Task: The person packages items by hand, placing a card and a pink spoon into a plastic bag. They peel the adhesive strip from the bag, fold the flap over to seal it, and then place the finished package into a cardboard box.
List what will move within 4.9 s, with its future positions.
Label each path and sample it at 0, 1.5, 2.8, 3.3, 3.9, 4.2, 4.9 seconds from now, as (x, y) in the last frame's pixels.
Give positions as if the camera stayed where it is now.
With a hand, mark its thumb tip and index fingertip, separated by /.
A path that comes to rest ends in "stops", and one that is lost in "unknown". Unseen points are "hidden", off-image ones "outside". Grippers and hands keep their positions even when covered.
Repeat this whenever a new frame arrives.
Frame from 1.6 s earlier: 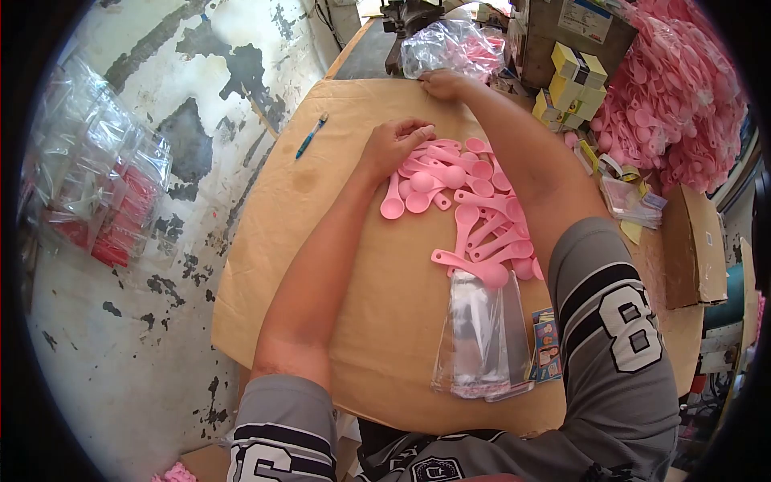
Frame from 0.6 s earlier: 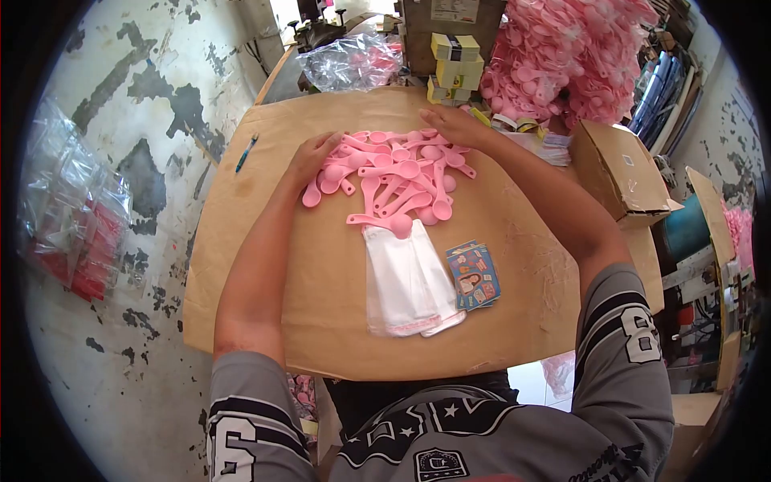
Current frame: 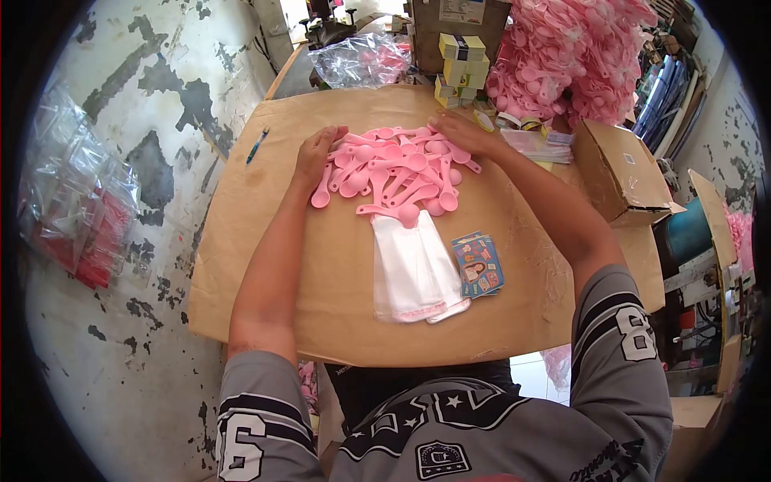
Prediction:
blue picture card: (478, 265) (477, 262) (452, 288) (395, 309) (416, 289) (414, 299) (408, 291)
clear plastic bag: (407, 270) (398, 271) (357, 294) (277, 295) (334, 284) (360, 286) (404, 288)
left hand: (330, 127)/(344, 129) (378, 280)/(361, 286) (349, 295)/(354, 293) (274, 301)/(275, 289) (328, 296)/(320, 278) (361, 299)/(351, 279) (414, 305)/(405, 279)
right hand: (431, 120)/(436, 125) (484, 275)/(507, 266) (473, 294)/(469, 300) (406, 314)/(418, 313) (430, 308)/(427, 299) (433, 315)/(425, 311) (447, 311)/(449, 296)

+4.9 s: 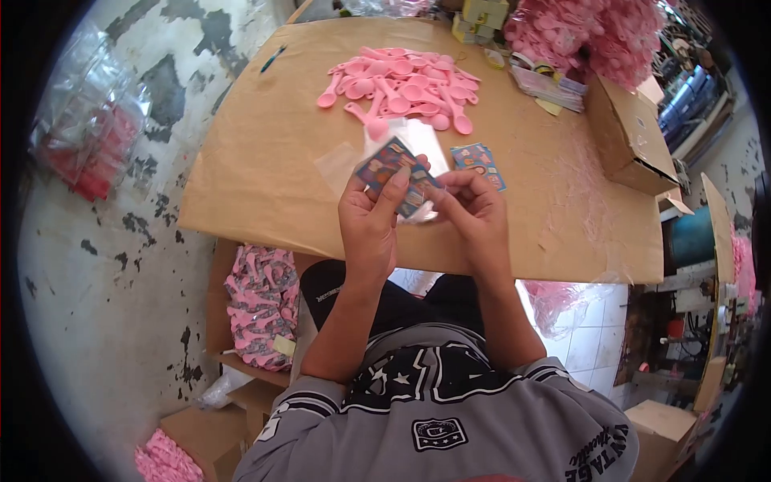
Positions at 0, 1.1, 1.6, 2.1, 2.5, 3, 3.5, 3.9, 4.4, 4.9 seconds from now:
blue picture card: (399, 177) (369, 184) (338, 186) (307, 182) (332, 175) (374, 184) (392, 208) (404, 224) (410, 236) (382, 226)
clear plastic bag: (395, 176) (371, 186) (341, 190) (312, 185) (336, 177) (376, 187) (402, 219) (404, 222) (410, 231) (382, 224)
pink plastic spoon: (458, 113) (458, 113) (458, 113) (445, 103) (397, 187) (361, 177) (383, 188) hidden hidden hidden
left hand: (401, 173)/(395, 151) (357, 153)/(371, 132) (302, 157)/(326, 145) (265, 172)/(285, 149) (290, 164)/(316, 137) (347, 154)/(373, 138) (368, 159)/(404, 152) (405, 195)/(411, 172) (413, 222)/(402, 168) (373, 201)/(379, 182)
right hand: (435, 192)/(440, 181) (407, 205)/(424, 183) (449, 93)/(439, 73) (487, 108)/(485, 100) (446, 198)/(450, 194) (419, 212)/(434, 168) (412, 218)/(385, 204) (418, 205)/(434, 156) (421, 176)/(416, 160) (480, 179)/(471, 174)

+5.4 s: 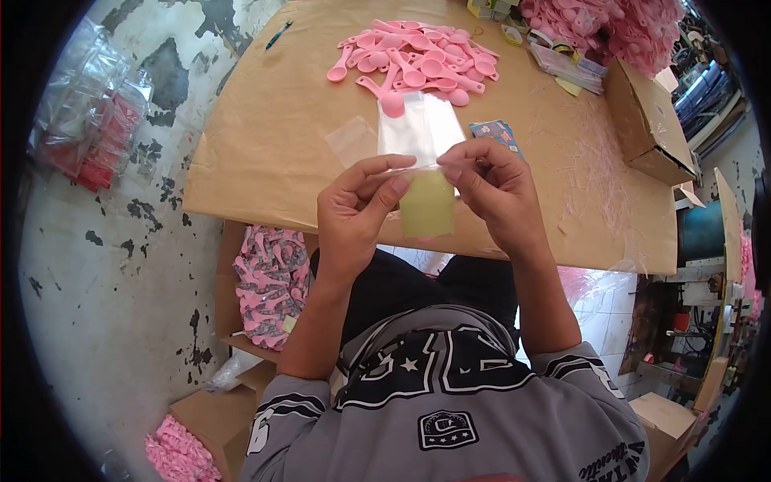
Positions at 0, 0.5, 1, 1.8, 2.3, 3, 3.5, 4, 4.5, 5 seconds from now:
blue picture card: (426, 202) (422, 208) (294, 136) stops
clear plastic bag: (426, 202) (423, 208) (294, 136) stops
blue picture card: (495, 137) (495, 137) (495, 137) (422, 161) (427, 196) (454, 178) (445, 168) (440, 178) (410, 177) (397, 181)
clear plastic bag: (355, 145) (355, 145) (355, 145) (384, 166) (374, 162) (358, 165) (358, 158) (376, 154) (387, 163) (395, 176)
left hand: (402, 181)/(404, 163) (396, 203)/(391, 174) (299, 158)/(298, 138) (382, 188)/(371, 187) (370, 168)/(413, 170) (380, 167)/(379, 145) (382, 160)/(379, 137) (398, 160)/(397, 141) (401, 171)/(404, 152) (406, 165)/(401, 126)
right hand: (455, 169)/(446, 166) (440, 189)/(436, 167) (518, 146)/(535, 136) (441, 170)/(436, 167) (435, 196)/(442, 193) (477, 184)/(479, 167) (470, 174)/(473, 163) (471, 182)/(474, 177) (455, 179)/(459, 171) (433, 190)/(428, 182)

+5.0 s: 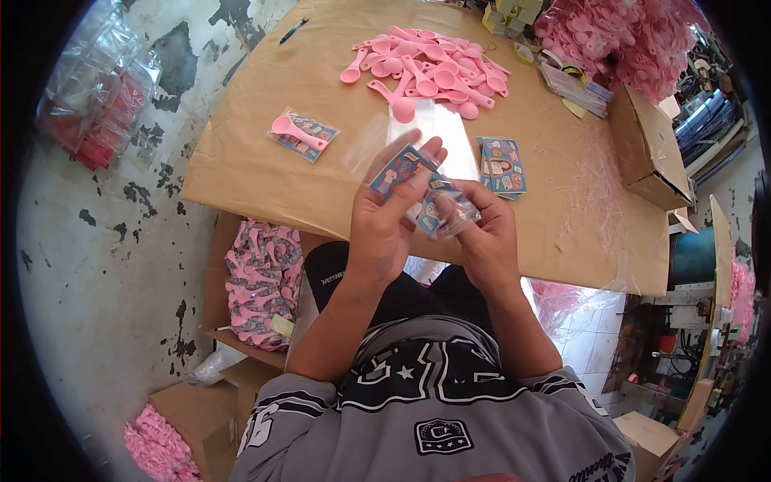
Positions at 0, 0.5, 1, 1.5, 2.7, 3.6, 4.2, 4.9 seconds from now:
blue picture card: (412, 188) (403, 191) (330, 178) (300, 170) (364, 182) (411, 212) (430, 227) (413, 211)
clear plastic bag: (407, 183) (409, 199) (338, 181) (312, 171) (376, 193) (412, 206) (430, 219) (413, 208)
pink plastic spoon: (473, 94) (473, 94) (473, 94) (471, 94) (354, 173) (419, 177) stops
left hand: (420, 173)/(415, 134) (404, 161)/(403, 123) (296, 145)/(316, 124) (249, 160)/(276, 128) (336, 143)/(369, 132) (415, 185)/(412, 153) (437, 212)/(424, 149) (408, 185)/(411, 164)
right hand: (443, 199)/(437, 191) (427, 212)/(441, 205) (483, 120)/(487, 114) (496, 118)/(498, 116) (455, 198)/(445, 172) (455, 185)/(465, 150) (448, 149)/(449, 138) (439, 181)/(435, 175)

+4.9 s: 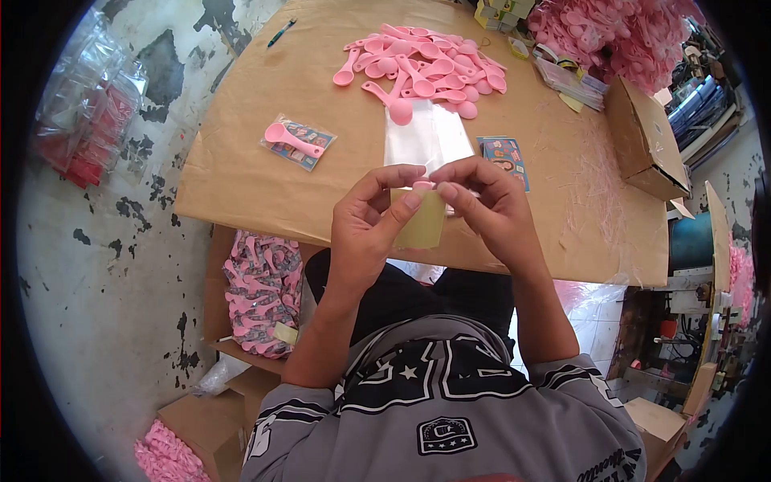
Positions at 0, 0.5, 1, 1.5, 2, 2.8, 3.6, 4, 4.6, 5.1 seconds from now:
blue picture card: (418, 218) (426, 222) (433, 220) (282, 121) (280, 138) stops
clear plastic bag: (418, 216) (426, 219) (433, 220) (280, 121) (278, 138) stops
pink plastic spoon: (423, 186) (424, 189) (428, 188) (263, 117) (273, 136) stops
blue picture card: (504, 160) (504, 160) (504, 160) (504, 160) (504, 160) (569, 156) (616, 227) (587, 202) (535, 153) (533, 152)
clear plastic bag: hidden hidden hidden (415, 158) (415, 158) (387, 165) (369, 173) (372, 172) (366, 158) (364, 154)
pink plastic spoon: (390, 102) (390, 102) (390, 102) (390, 102) (390, 102) (374, 103) (361, 109) stops
left hand: (415, 194)/(416, 171) (396, 203)/(400, 189) (417, 200)/(410, 177) (288, 146)/(288, 122) (390, 159)/(369, 159) (371, 157)/(364, 158) (363, 171)/(351, 162) (363, 157)/(359, 163) stops
right hand: (446, 189)/(441, 182) (458, 188)/(450, 188) (460, 198)/(468, 176) (602, 144)/(601, 128) (520, 167)/(539, 174) (541, 155)/(542, 155) (556, 207)/(546, 221) (551, 202)/(541, 220) (552, 208)/(546, 227) (549, 201)/(546, 220)

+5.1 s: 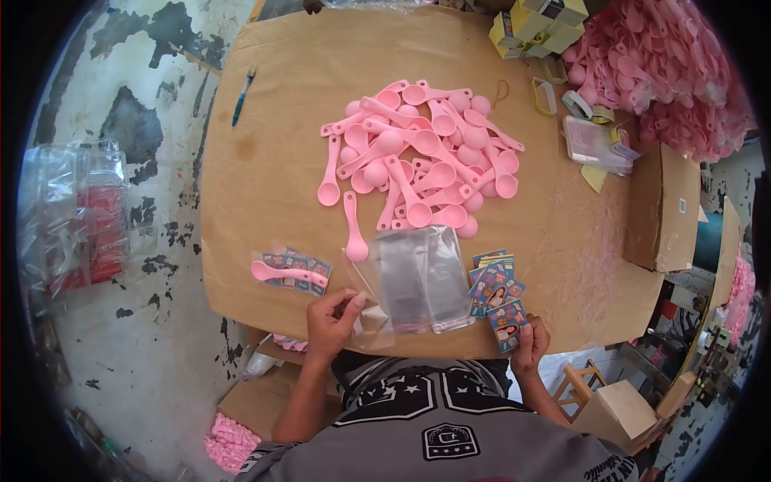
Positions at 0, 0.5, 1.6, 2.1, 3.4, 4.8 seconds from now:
blue picture card: (510, 327) (509, 332) (513, 354) (496, 355) (442, 349) (329, 342)
clear plastic bag: (365, 304) (362, 313) (390, 338) (426, 347) (442, 335) (337, 354)
left hand: (361, 296)/(362, 300) (352, 302)/(356, 305) (416, 331)/(415, 308) (434, 339)/(437, 319) (457, 343)/(466, 323) (301, 329)/(315, 302)
right hand: (526, 325)/(521, 334) (527, 332)/(520, 337) (522, 349)/(523, 333) (506, 347)/(504, 335) (466, 343)/(470, 335) (359, 235)/(341, 232)

